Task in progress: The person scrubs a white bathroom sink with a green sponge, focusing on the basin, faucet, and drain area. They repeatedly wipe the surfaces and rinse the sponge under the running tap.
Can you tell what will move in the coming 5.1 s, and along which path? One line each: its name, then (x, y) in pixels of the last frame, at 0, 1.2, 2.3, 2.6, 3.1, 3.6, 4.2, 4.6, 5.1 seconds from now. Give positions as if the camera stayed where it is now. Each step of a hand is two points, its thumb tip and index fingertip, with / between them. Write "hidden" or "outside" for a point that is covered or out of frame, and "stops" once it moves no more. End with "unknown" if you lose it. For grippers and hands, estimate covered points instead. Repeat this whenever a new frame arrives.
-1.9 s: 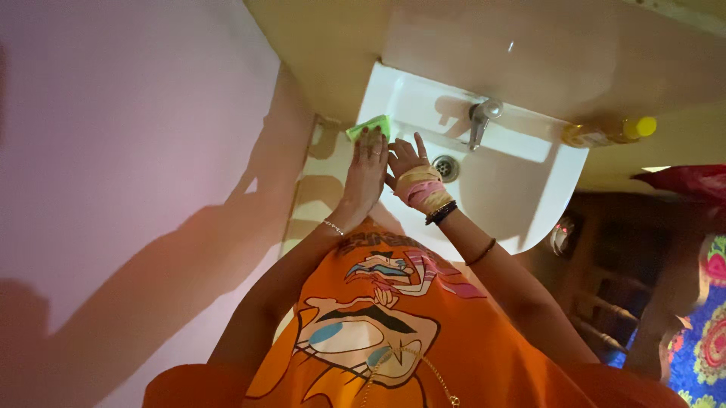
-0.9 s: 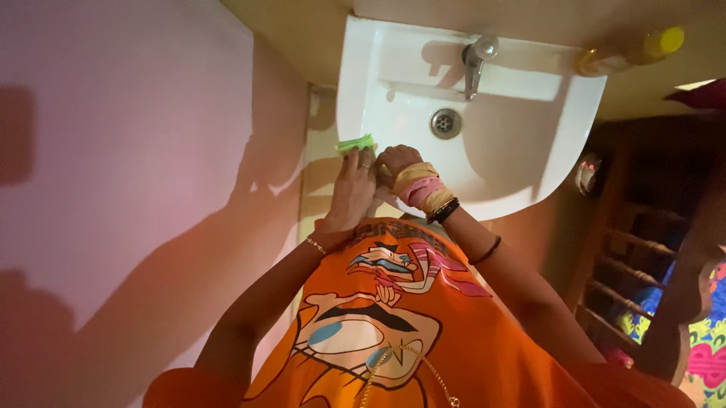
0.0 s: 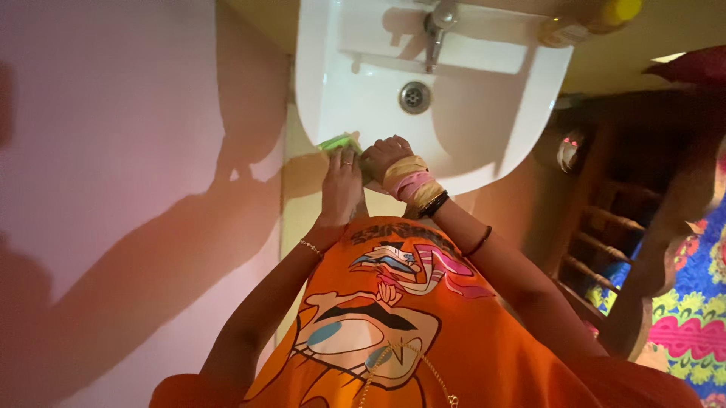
green sponge: (340, 146) (468, 106) (501, 59) (503, 53) (512, 38) outside outside outside (511, 56)
left hand: (355, 170)/(354, 153) (451, 128)/(456, 107) (481, 80)/(483, 60) (485, 75)/(487, 54) (498, 63)/(500, 40) (513, 17)/outside outside (513, 4)/outside (495, 73)/(504, 55)
right hand: (369, 176)/(363, 162) (483, 119)/(482, 100) (516, 74)/(519, 53) (513, 76)/(515, 52) (520, 60)/(523, 36) (537, 10)/outside outside (529, 7)/outside (511, 79)/(520, 56)

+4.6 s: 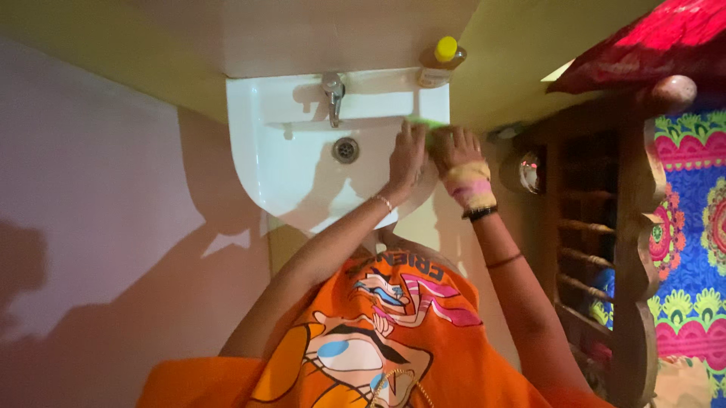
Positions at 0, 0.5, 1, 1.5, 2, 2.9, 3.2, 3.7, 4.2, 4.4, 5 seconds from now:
green sponge: (427, 128) (432, 191) (370, 221) (305, 164) (306, 163) (304, 138) (302, 142) (302, 146) (333, 156) (365, 158) (420, 213)
left hand: (424, 146)/(424, 121) (422, 206)/(427, 189) (356, 227)/(362, 218) (301, 185)/(300, 177) (307, 184)/(306, 177) (304, 162)/(303, 151) (301, 163)/(300, 140) (298, 163)/(296, 153) (321, 169)/(324, 152) (351, 170)/(357, 151) (417, 195)/(430, 187)
right hand: (437, 152)/(438, 131) (435, 213)/(439, 193) (380, 229)/(374, 219) (318, 208)/(317, 191) (324, 214)/(316, 189) (317, 187)/(312, 158) (320, 190)/(312, 155) (320, 195)/(311, 167) (343, 199)/(335, 168) (364, 202)/(355, 173) (418, 201)/(415, 179)

